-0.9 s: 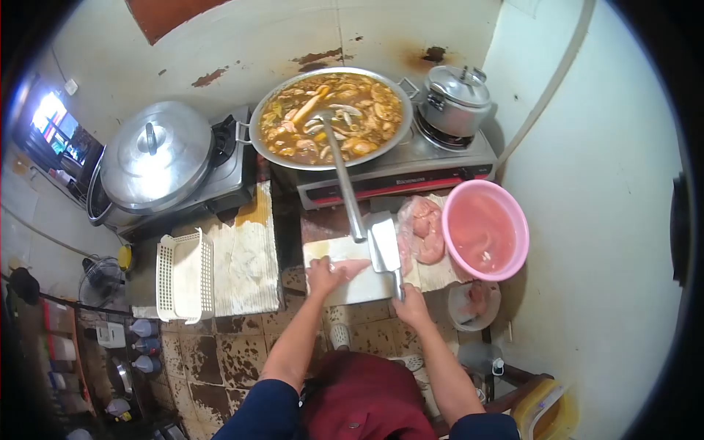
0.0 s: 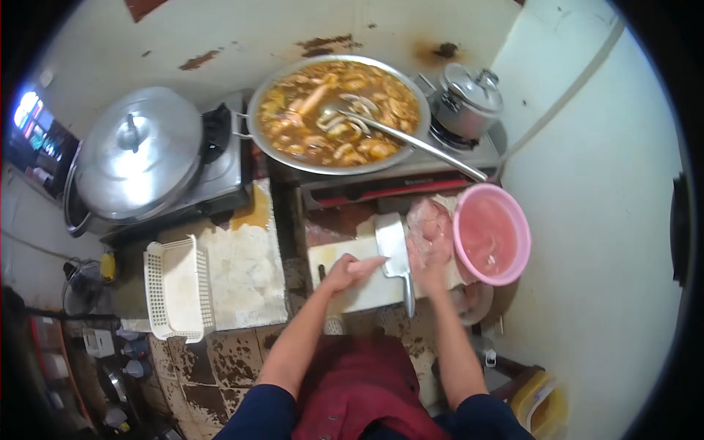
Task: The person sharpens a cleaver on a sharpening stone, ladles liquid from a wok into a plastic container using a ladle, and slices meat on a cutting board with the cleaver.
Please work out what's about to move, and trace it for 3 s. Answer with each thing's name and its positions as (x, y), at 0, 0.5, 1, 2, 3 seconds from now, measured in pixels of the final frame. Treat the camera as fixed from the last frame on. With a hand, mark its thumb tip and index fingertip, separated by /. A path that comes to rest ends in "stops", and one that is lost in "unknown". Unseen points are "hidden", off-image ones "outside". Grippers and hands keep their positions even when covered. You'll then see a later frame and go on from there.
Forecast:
steel cleaver: (393, 249) (417, 266) (363, 261) (354, 282) (368, 259)
left hand: (362, 274)/(358, 263) (343, 267)/(335, 258) (343, 260)/(335, 242) (346, 263)/(339, 242) (353, 264)/(346, 245)
right hand: (420, 263)/(430, 249) (411, 305)/(414, 295) (366, 283)/(369, 281) (358, 307)/(365, 304) (371, 281)/(379, 275)

